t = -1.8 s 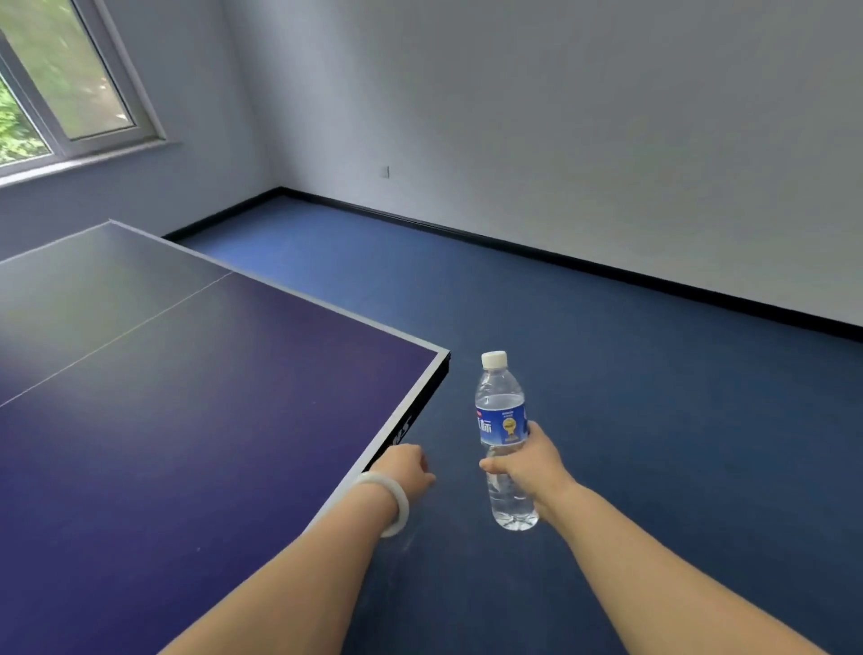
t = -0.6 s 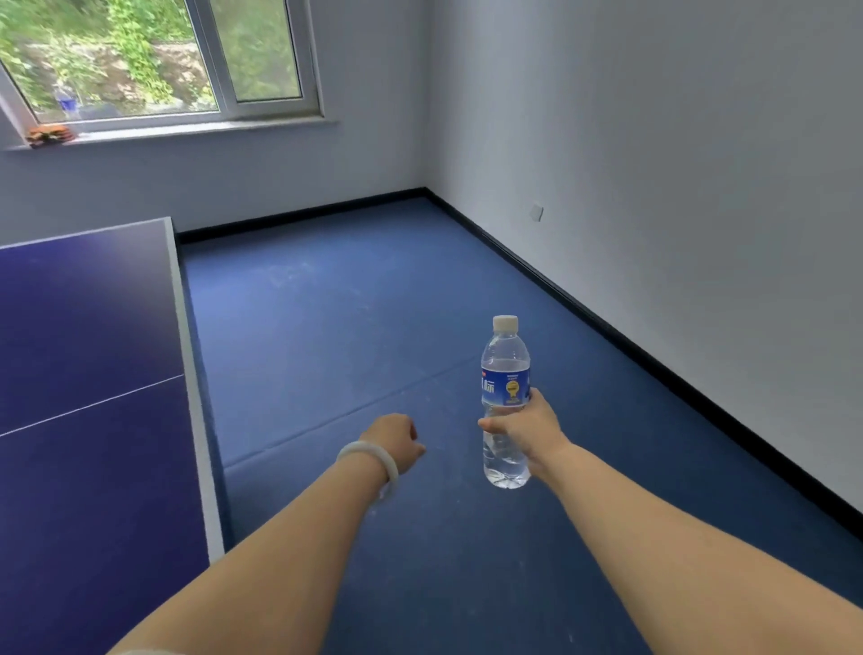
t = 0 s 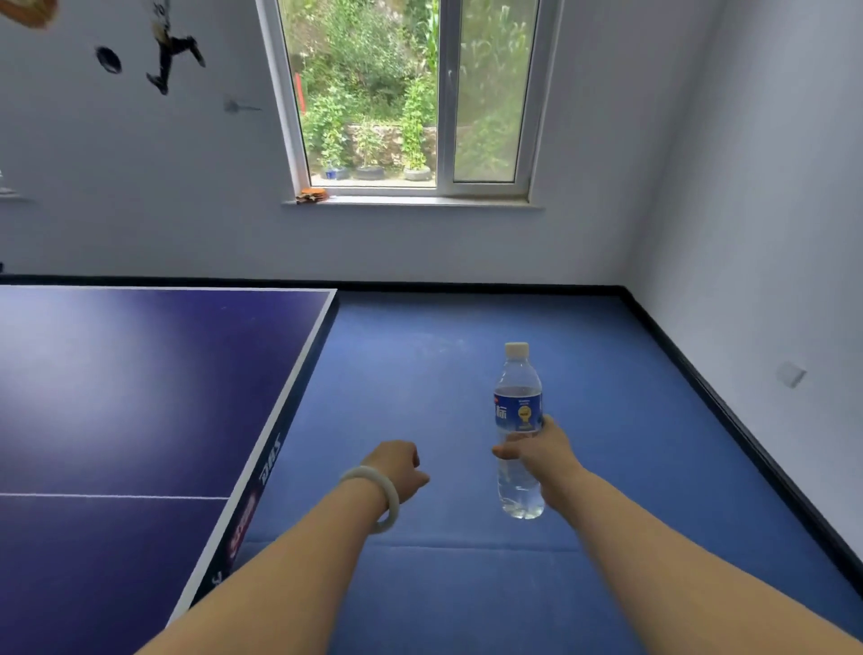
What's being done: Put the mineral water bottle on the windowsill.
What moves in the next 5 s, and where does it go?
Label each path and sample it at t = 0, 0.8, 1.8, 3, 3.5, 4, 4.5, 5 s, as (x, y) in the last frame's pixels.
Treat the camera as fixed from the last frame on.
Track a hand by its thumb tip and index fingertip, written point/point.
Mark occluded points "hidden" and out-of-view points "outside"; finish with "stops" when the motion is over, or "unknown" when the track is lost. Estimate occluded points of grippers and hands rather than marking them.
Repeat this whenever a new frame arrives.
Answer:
clear water bottle with blue label: (519, 431) (438, 215) (375, 175) (335, 167) (336, 163) (336, 173) stops
left hand: (421, 473)/(412, 464) (402, 249)/(396, 250) (354, 197)/(351, 199) (316, 185)/(314, 187) (319, 186)/(317, 188) (322, 191)/(320, 194) stops
right hand: (495, 454)/(510, 432) (426, 234)/(437, 226) (368, 191)/(374, 190) (333, 182)/(339, 182) (335, 180)/(341, 178) (337, 190)/(342, 188) stops

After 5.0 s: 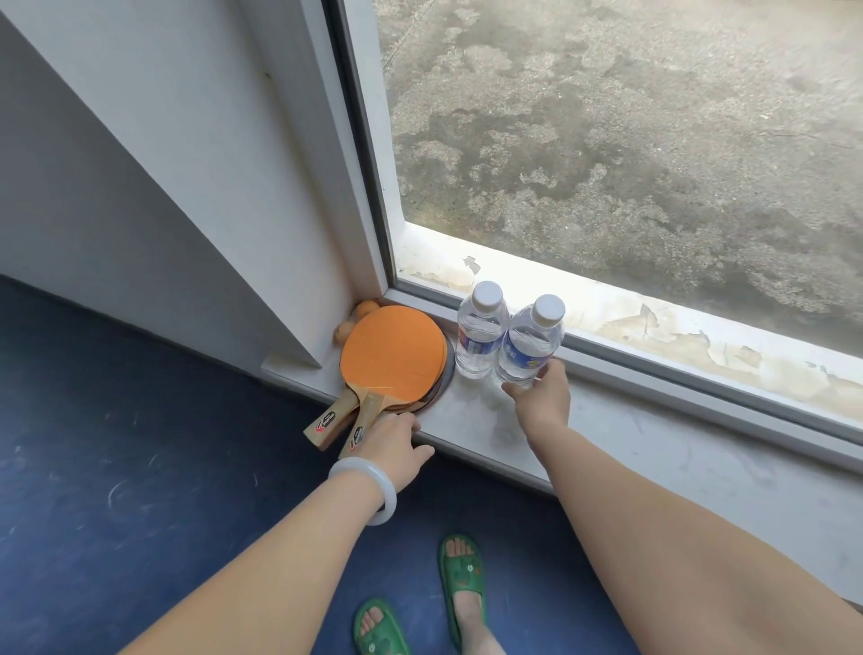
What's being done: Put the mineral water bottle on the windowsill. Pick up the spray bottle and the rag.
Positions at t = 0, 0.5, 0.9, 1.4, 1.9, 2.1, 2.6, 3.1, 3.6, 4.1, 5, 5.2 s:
left hand: (428, 441)/(417, 421) (413, 443)/(403, 421) (234, 461)/(216, 437) outside outside outside outside outside outside outside outside outside
right hand: (505, 381)/(530, 369) (473, 414)/(485, 400) (271, 420)/(277, 407) outside outside outside outside outside outside outside outside outside

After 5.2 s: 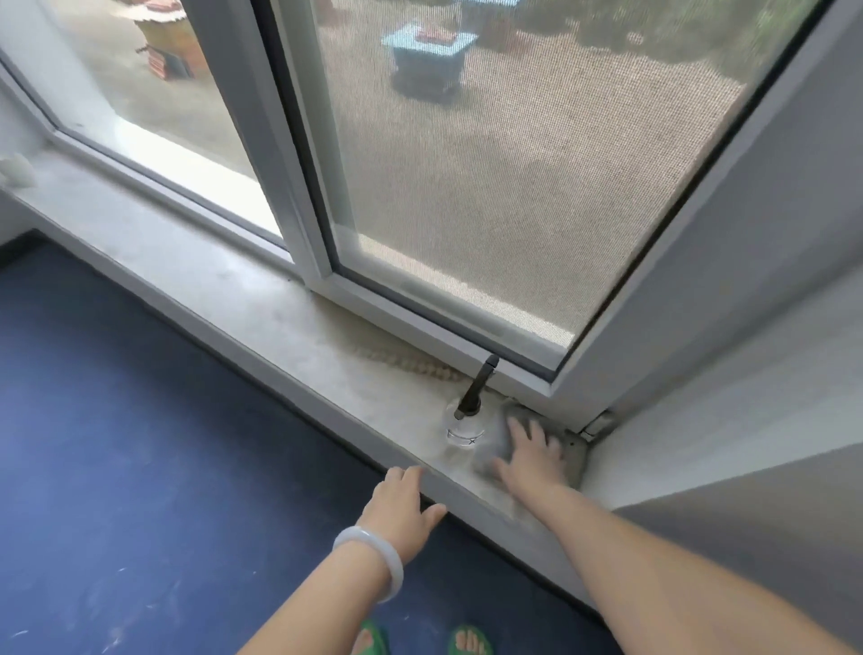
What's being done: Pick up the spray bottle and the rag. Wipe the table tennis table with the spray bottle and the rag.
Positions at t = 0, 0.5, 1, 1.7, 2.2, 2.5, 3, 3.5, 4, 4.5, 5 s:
clear spray bottle with black trigger: (468, 413) (468, 413) (470, 408) (452, 447) (379, 575) outside hidden hidden hidden hidden hidden
gray rag: (523, 446) (506, 458) (513, 459) (509, 483) (452, 528) (358, 636) outside hidden hidden hidden hidden
left hand: (441, 499)/(421, 464) (444, 473)/(430, 443) (490, 424)/(483, 388) (477, 440)/(481, 427) (404, 553)/(400, 558) outside unknown
right hand: (491, 455)/(513, 415) (492, 468)/(503, 445) (506, 454)/(516, 452) (494, 465)/(514, 453) (436, 523)/(450, 508) outside/(344, 622) outside unknown

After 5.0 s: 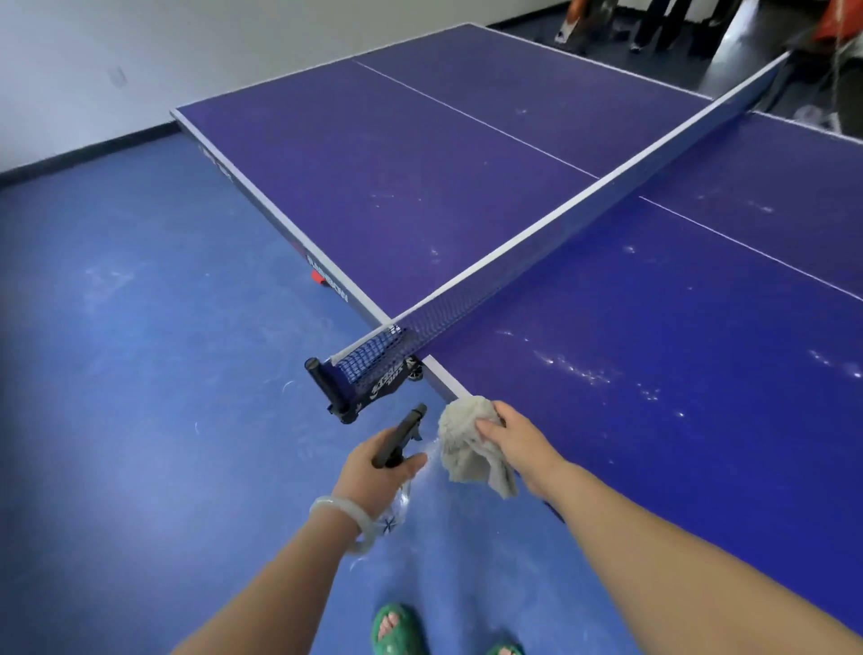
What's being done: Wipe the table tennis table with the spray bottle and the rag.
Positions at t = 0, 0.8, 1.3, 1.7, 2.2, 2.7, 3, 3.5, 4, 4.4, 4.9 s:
clear spray bottle with black trigger: (394, 474) (388, 415) (389, 408) (390, 404) (390, 434) (393, 408) (389, 439) (403, 420) (394, 403) (405, 405) (417, 371)
gray rag: (473, 444) (447, 384) (451, 381) (449, 379) (446, 378) (455, 387) (449, 376) (458, 372) (456, 377) (464, 375) (499, 326)
left hand: (422, 456)/(417, 447) (413, 404)/(413, 389) (414, 401)/(417, 386) (416, 394)/(417, 385) (417, 428)/(423, 419) (411, 401)/(413, 389) (418, 433)/(421, 416) (436, 420)/(440, 401) (423, 399)/(420, 383) (435, 403)/(434, 385) (443, 359)/(436, 353)
right hand: (477, 423)/(469, 420) (459, 377)/(449, 370) (458, 367)/(451, 356) (455, 366)/(448, 355) (458, 363)/(451, 354) (467, 369)/(459, 362) (463, 361)/(456, 351) (472, 357)/(465, 347) (468, 360)/(463, 350) (475, 360)/(471, 352) (504, 318)/(497, 308)

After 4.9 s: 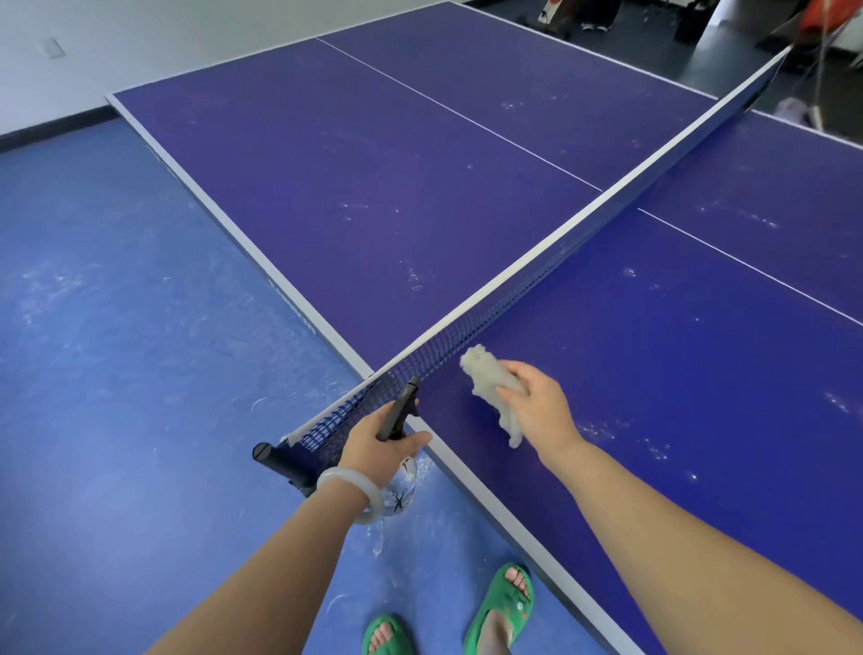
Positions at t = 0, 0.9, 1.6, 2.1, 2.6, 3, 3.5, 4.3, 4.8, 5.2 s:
clear spray bottle with black trigger: (395, 447) (389, 449) (393, 446) (395, 441) (407, 436) (419, 430) (443, 385) (448, 364) stops
gray rag: (492, 389) (484, 413) (525, 343) (552, 345) (578, 382) (531, 415) (541, 416) (543, 414) (566, 422) (584, 421)
left hand: (426, 431)/(418, 424) (417, 433)/(410, 424) (421, 436)/(416, 407) (424, 430)/(418, 408) (437, 426)/(432, 399) (450, 422)/(445, 394) (471, 377)/(465, 353) (473, 384)/(451, 352) (531, 427)/(525, 392) (585, 446)/(576, 392)
right hand: (498, 380)/(491, 367) (455, 438)/(439, 417) (501, 335)/(507, 313) (526, 336)/(536, 313) (549, 375)/(561, 354) (507, 432)/(505, 400) (510, 420)/(518, 392) (513, 418)/(520, 395) (558, 418)/(570, 384) (611, 432)/(619, 445)

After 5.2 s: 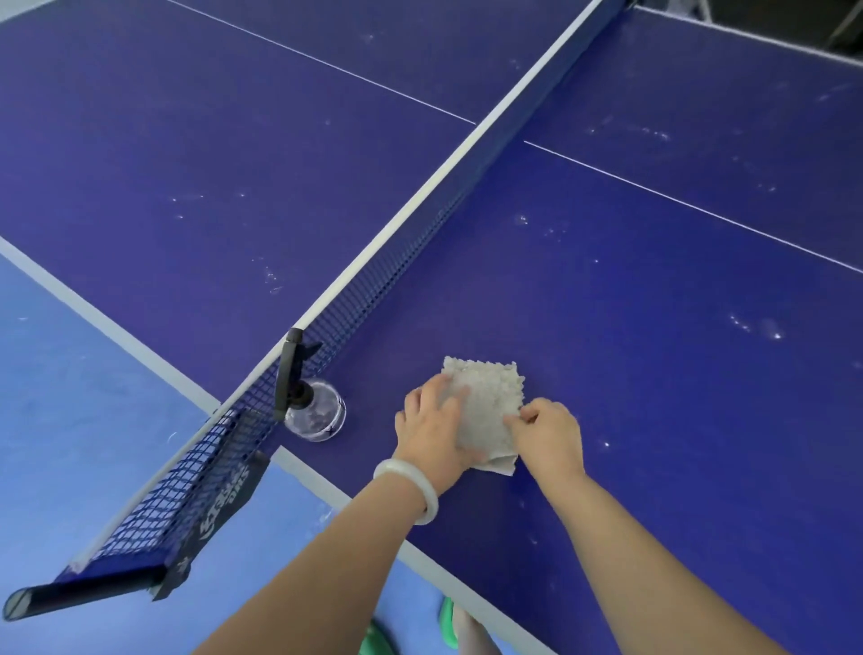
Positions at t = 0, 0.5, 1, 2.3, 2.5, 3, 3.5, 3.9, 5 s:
gray rag: (481, 413) (450, 384) (463, 402) (577, 421) (487, 452) (521, 498) (614, 470) (568, 442) (510, 347)
left hand: (485, 445)/(468, 383) (407, 352)/(409, 357) (388, 386)/(378, 362) (394, 402)/(379, 370) (394, 402)/(378, 368) (393, 403)/(378, 370) (393, 403)/(376, 371) (394, 402)/(377, 369) (420, 332)/(392, 315)
right hand: (514, 418)/(523, 432) (472, 413)/(454, 397) (451, 390)/(426, 353) (548, 398)/(574, 371) (450, 426)/(472, 391) (478, 477)/(490, 434) (576, 442)/(590, 404) (530, 435)/(523, 394) (470, 345)/(463, 313)

